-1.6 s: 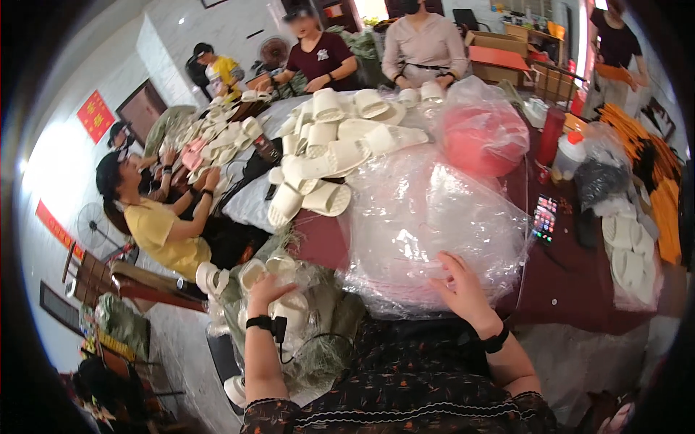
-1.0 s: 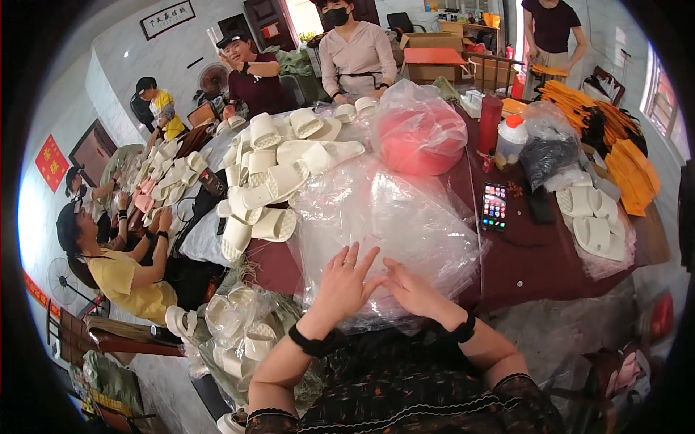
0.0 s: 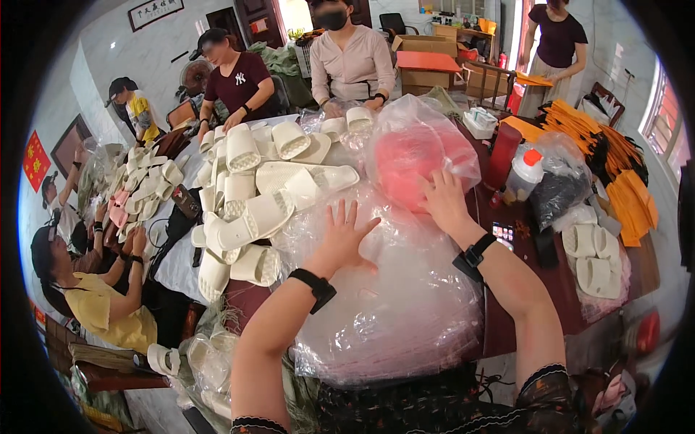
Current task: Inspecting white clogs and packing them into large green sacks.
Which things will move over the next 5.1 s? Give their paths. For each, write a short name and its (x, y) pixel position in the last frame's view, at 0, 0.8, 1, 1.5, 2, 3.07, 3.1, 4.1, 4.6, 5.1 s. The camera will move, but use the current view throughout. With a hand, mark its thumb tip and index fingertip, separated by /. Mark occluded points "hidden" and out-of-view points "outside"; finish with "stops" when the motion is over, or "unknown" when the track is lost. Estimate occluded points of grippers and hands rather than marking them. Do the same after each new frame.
red plastic basket in clear bag: (421, 161) (411, 154) (413, 168) stops
left hand: (373, 271)/(379, 217) (375, 276)/(387, 226) (377, 275)/(387, 225) (359, 319)/(354, 267) (299, 325)/(288, 294) (276, 362)/(271, 347) (277, 364)/(272, 349) outside outside outside
right hand: (427, 196)/(424, 178) (413, 162)/(416, 162) (408, 195)/(409, 191) (454, 274)/(455, 256) (499, 336)/(504, 324) (504, 354)/(505, 337) (505, 355)/(506, 337) (506, 330)/(506, 318) (512, 325)/(508, 313) (501, 345)/(506, 332)

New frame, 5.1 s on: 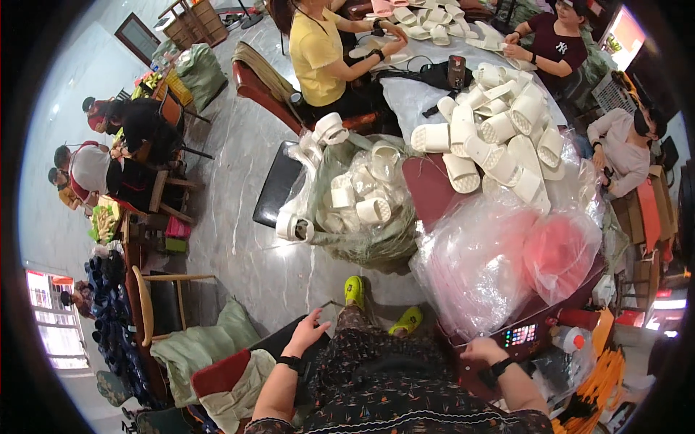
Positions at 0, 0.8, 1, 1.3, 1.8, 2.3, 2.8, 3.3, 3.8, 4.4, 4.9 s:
white clog with charms: (330, 129) (333, 135) (334, 135) (334, 134) (311, 100) (428, 162) (500, 240) stops
white clog with charms: (294, 226) (294, 224) (294, 223) (289, 222) (283, 228) (285, 231) (286, 233) (280, 218) (343, 199) (523, 277) (517, 278)
left hand: (331, 327)/(321, 312) (298, 245)/(286, 220) (299, 246)/(291, 221) (290, 249)/(283, 223) (277, 262)/(268, 236) (280, 253)/(269, 228) (290, 249)/(270, 228) (280, 240)/(263, 219) (311, 236)/(294, 206) (367, 272)/(372, 249) (305, 255)/(290, 258)
right hand: (462, 357)/(470, 358) (352, 127)/(357, 141) (353, 126)/(353, 140) (351, 130)/(354, 140) (323, 102)/(325, 102) (430, 183)/(438, 174) (465, 277)/(478, 267) (392, 236)/(399, 223) (347, 212)/(350, 207) (532, 300)/(544, 284) (525, 298)/(542, 283)

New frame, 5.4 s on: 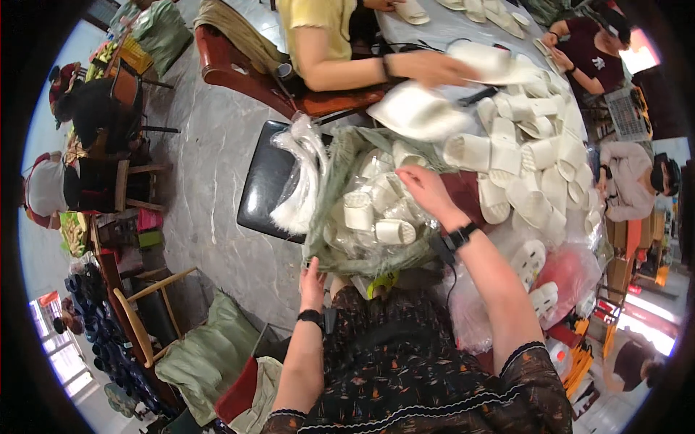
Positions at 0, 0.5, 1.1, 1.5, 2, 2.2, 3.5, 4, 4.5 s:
green woven sack of white slippers: (375, 204) (372, 202) (370, 204) (375, 206) (375, 208) (372, 210) (378, 207) (384, 224) (377, 221)
left hand: (312, 260)/(316, 258) (322, 267)/(321, 269) (322, 281)/(317, 286) (319, 280)/(302, 266) (317, 291)/(315, 276) (317, 280)/(315, 270) (330, 257)/(325, 251) (365, 299)/(338, 291) (333, 313)/(334, 313)
right hand: (402, 178)/(401, 175) (348, 128)/(355, 125) (374, 136)/(372, 133) (397, 200)/(400, 188) (402, 227)/(399, 215) (400, 221)/(400, 213) (399, 209)/(401, 200) (404, 230)/(403, 219) (429, 239)/(432, 243)

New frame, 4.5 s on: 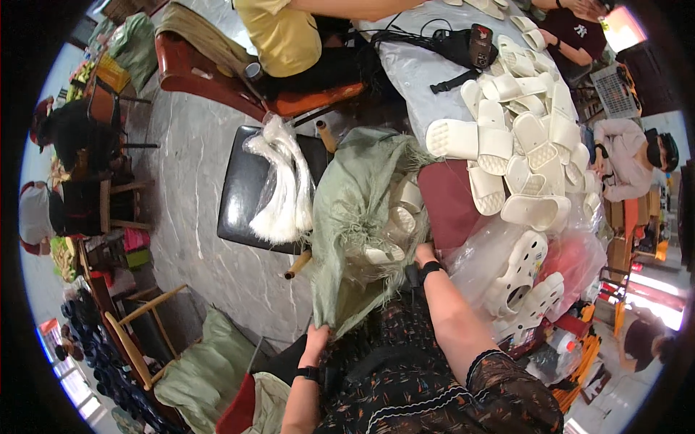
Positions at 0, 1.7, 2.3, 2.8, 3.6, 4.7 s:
green woven sack of white slippers: (364, 222) (347, 262) (349, 279) (353, 281) (359, 293) (352, 284)
left hand: (325, 325)/(327, 325) (273, 309)/(271, 304) (262, 302)/(262, 292) (253, 313)/(254, 302) (267, 306)/(274, 296) (263, 307)/(268, 303)
right hand: (422, 237)/(425, 241) (326, 349)/(327, 340) (300, 343)/(308, 337) (373, 312)/(394, 312) (400, 342)/(400, 335) (388, 342)/(397, 338)

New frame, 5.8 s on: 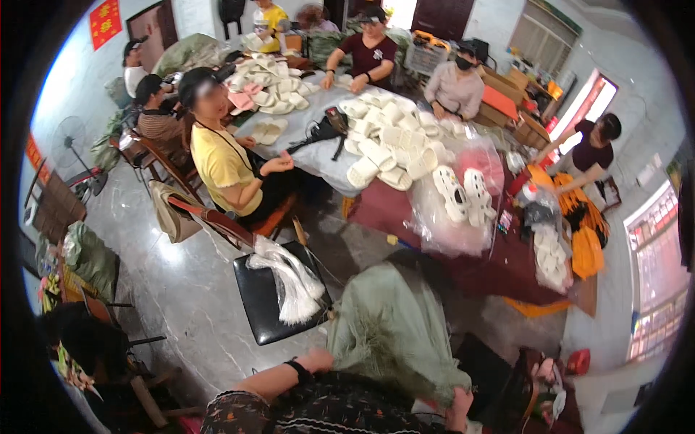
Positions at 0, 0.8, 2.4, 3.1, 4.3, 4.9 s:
green woven sack of white slippers: (391, 331) (336, 392) (181, 355) (132, 275) (113, 211) (100, 200)
left hand: (326, 365)/(324, 364) (270, 382)/(269, 380) (173, 315)/(174, 313) (136, 260)/(138, 259) (114, 201)/(116, 202) (103, 182)/(105, 184)
right hand: (457, 386)/(461, 381) outside (133, 386)/(140, 387) (103, 281)/(109, 285) (84, 227)/(86, 229) (79, 210)/(81, 213)

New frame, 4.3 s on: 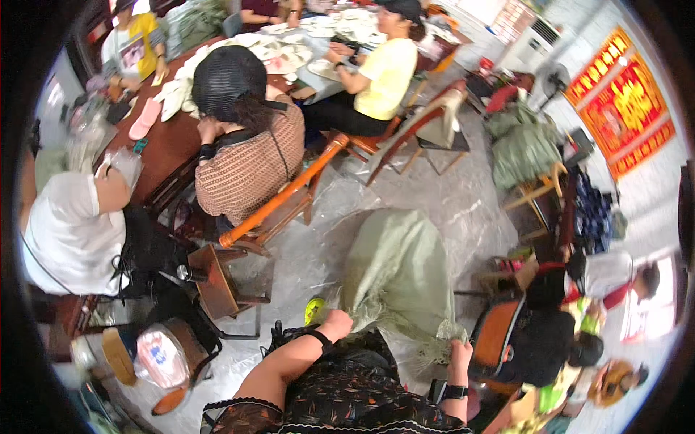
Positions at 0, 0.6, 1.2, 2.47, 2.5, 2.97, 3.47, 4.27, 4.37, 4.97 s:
green woven sack of white slippers: (400, 280) (348, 371) (269, 419) outside outside outside outside hidden outside (127, 430)
left hand: (342, 328)/(340, 328) (273, 403)/(273, 401) outside/(250, 433) outside outside (126, 413)/(127, 411) (104, 394)/(108, 396) unknown
right hand: (453, 341)/(453, 334) (383, 428)/(385, 421) outside outside outside unknown

